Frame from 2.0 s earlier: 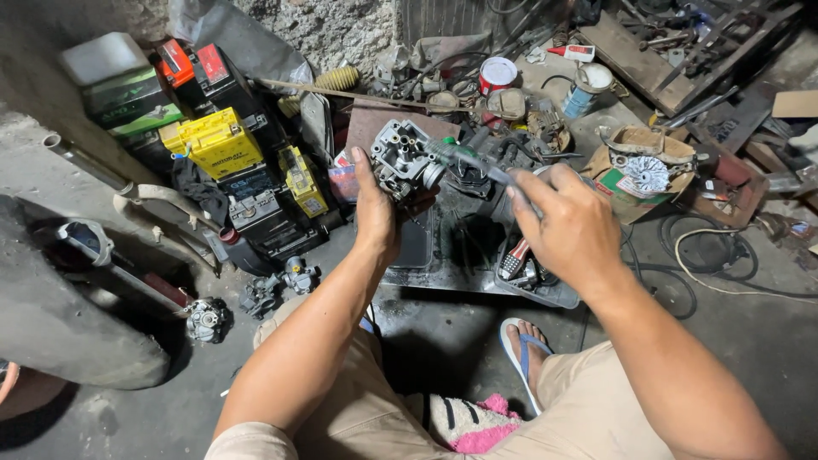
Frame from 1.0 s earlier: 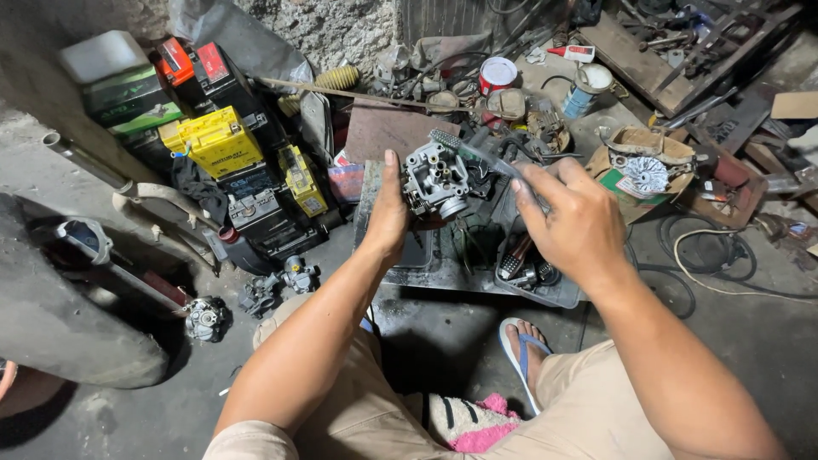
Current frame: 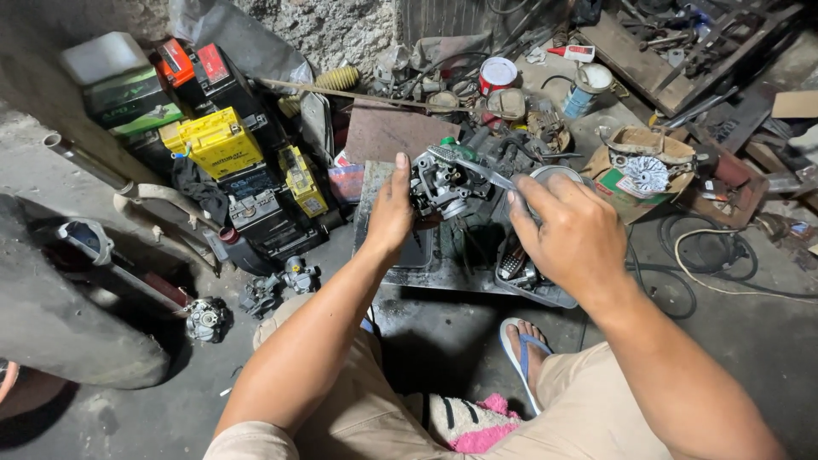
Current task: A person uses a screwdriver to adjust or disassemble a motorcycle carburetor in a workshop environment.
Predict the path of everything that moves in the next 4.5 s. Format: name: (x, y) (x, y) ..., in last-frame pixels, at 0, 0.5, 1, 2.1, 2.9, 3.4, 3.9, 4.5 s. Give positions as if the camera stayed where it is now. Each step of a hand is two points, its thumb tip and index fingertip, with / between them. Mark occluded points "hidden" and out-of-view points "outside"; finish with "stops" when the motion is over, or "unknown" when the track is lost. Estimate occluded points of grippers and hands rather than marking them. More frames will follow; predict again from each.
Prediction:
silver metal carburetor: (441, 184) (437, 180) (439, 179) (414, 164) (405, 158) (416, 165) (440, 178) (449, 184)
grey toothbrush: (495, 179) (487, 181) (487, 188) (494, 191) (498, 176) (493, 174) (497, 169) (512, 173)
left hand: (404, 153)/(403, 172) (401, 149)/(400, 171) (404, 152)/(399, 175) (371, 149)/(375, 151) (355, 143)/(384, 147) (364, 159)/(381, 160) (387, 161)/(397, 166) (400, 156)/(408, 165)

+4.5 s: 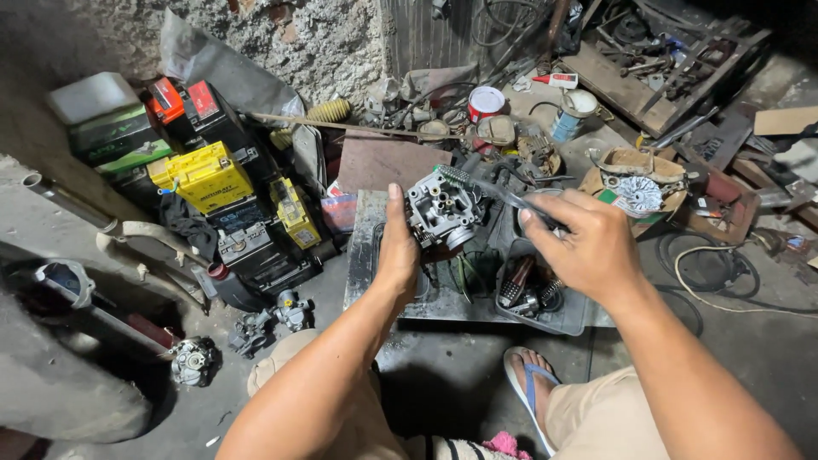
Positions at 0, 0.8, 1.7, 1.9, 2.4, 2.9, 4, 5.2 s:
silver metal carburetor: (444, 211) (459, 228) (460, 229) (460, 229) (448, 216) (427, 201) (431, 210) (458, 240)
grey toothbrush: (509, 198) (531, 195) (514, 210) (518, 205) (496, 224) (485, 230) (511, 198) (513, 214)
left hand: (391, 184)/(401, 193) (417, 187)/(424, 210) (424, 196)/(419, 207) (423, 196)/(420, 208) (407, 190)/(414, 200) (373, 187)/(416, 189) (375, 192)/(390, 194) (428, 188)/(428, 215)
right hand: (525, 215)/(523, 205) (551, 199)/(553, 197) (530, 215)/(550, 207) (542, 215)/(548, 199) (513, 235)/(533, 222) (508, 249)/(511, 227) (536, 221)/(541, 203) (532, 216)/(544, 218)

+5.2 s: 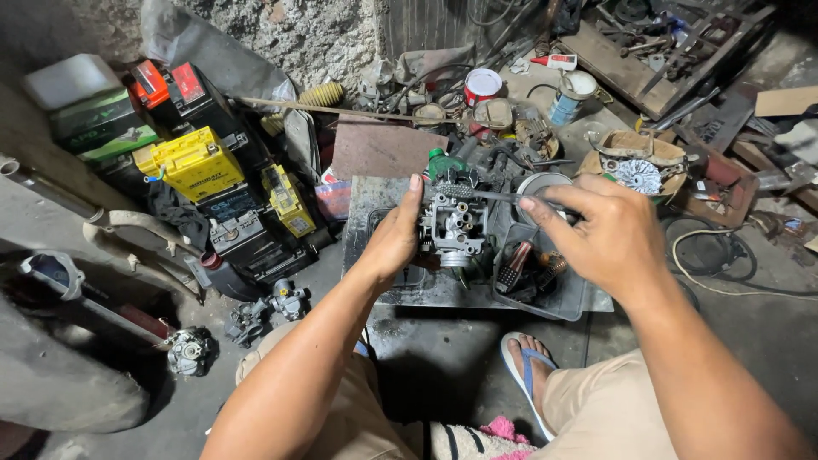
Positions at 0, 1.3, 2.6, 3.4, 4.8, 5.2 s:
silver metal carburetor: (454, 225) (447, 211) (433, 188) (398, 170) (434, 193) (443, 207)
grey toothbrush: (510, 198) (504, 200) (500, 212) (495, 204) (509, 180) (508, 183)
left hand: (421, 171)/(423, 200) (411, 179)/(396, 193) (383, 176)/(386, 195) (342, 150)/(372, 172) (368, 176)/(381, 188) (387, 173)/(397, 186)
right hand: (530, 200)/(542, 201) (526, 214)/(547, 200) (522, 229)/(530, 216) (515, 221)/(516, 207) (530, 197)/(528, 187) (531, 202)/(531, 192)

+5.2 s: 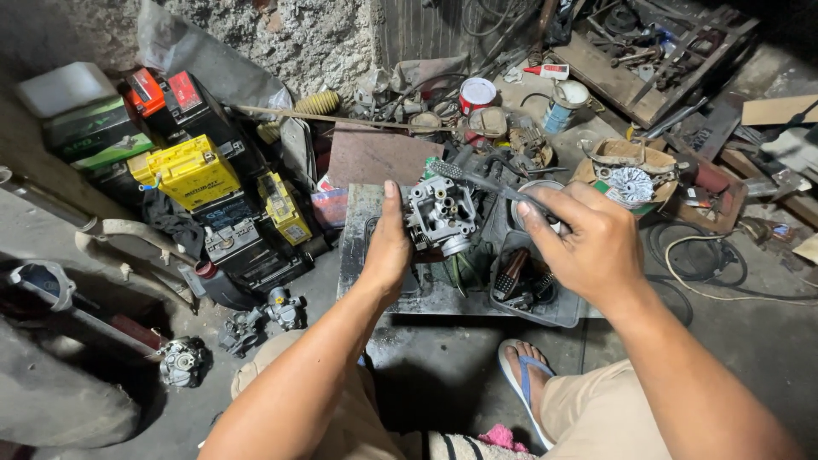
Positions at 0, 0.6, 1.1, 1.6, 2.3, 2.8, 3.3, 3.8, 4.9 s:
grey toothbrush: (505, 192) (521, 196) (515, 199) (502, 203) (503, 201) (512, 200) (510, 207) (526, 187) (522, 199)
left hand: (385, 182)/(395, 194) (407, 183)/(412, 204) (405, 187)/(409, 194) (406, 186)/(410, 194) (407, 186)/(410, 197) (413, 188)/(397, 199) (413, 188)/(392, 200) (407, 189)/(392, 199) (401, 190)/(390, 194)
right hand: (527, 210)/(527, 200) (536, 200)/(560, 198) (526, 207)/(550, 200) (515, 212)/(541, 200) (517, 210)/(541, 201) (522, 211)/(553, 198) (518, 217)/(547, 207) (536, 199)/(563, 191) (528, 210)/(565, 202)

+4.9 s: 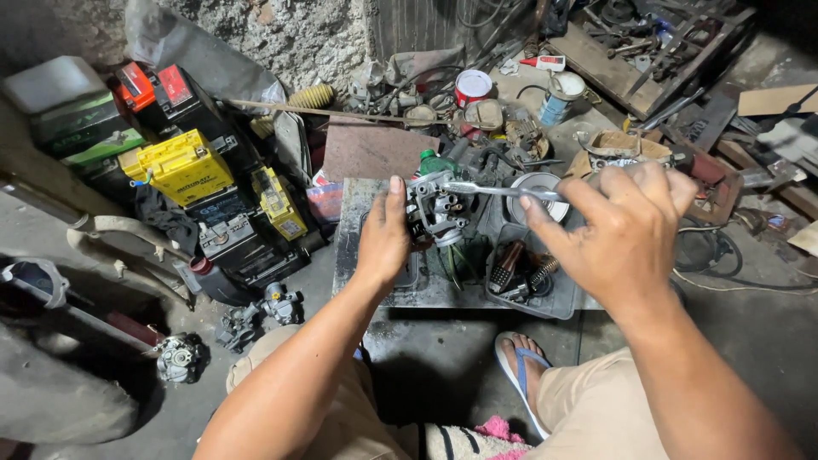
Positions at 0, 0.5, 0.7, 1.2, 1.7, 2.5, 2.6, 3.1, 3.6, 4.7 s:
silver metal carburetor: (436, 207) (441, 212) (437, 209) (427, 207) (427, 208) (426, 207) (424, 205) (420, 204) (416, 201) (410, 193)
grey toothbrush: (516, 192) (509, 190) (522, 176) (518, 179) (514, 181) (521, 179) (526, 174) (518, 183) (524, 180) (504, 196)
left hand: (395, 184)/(385, 188) (399, 187)/(389, 188) (392, 184)/(388, 190) (367, 185)/(368, 175) (369, 183)/(370, 178) (365, 186)/(365, 174) (366, 184)/(364, 173) (362, 189)/(360, 172) (358, 187)/(357, 172) (353, 180)/(364, 178)
right hand: (523, 203)/(560, 194) (519, 204)/(544, 188) (536, 191)/(561, 180) (533, 195)/(559, 181) (527, 195)/(551, 184) (533, 192)/(559, 179) (537, 189)/(565, 177) (529, 196)/(556, 183) (537, 191)/(562, 184) (510, 209)/(535, 193)

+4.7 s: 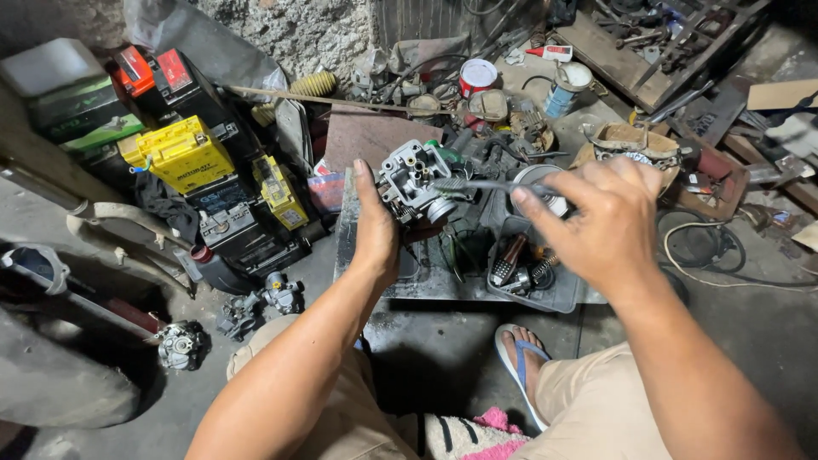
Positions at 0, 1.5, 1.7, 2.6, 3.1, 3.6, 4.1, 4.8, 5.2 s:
silver metal carburetor: (413, 183) (444, 196) (446, 196) (446, 194) (450, 201) (447, 196) (437, 193) stops
grey toothbrush: (509, 187) (504, 186) (502, 184) (517, 175) (515, 175) (527, 167) (520, 170) (520, 173) (514, 180)
left hand: (355, 168)/(365, 167) (402, 173)/(402, 183) (407, 175)/(395, 188) (408, 176)/(401, 182) (415, 180)/(399, 185) (411, 178)/(397, 184) (389, 174)/(396, 176) (384, 172)/(394, 176) (391, 174)/(396, 175)
right hand: (515, 200)/(540, 184) (514, 198)/(546, 181) (512, 196)/(543, 183) (524, 189)/(559, 180) (525, 189)/(554, 182) (534, 182)/(569, 169) (529, 189)/(565, 172) (530, 193)/(565, 169) (523, 196)/(558, 174)

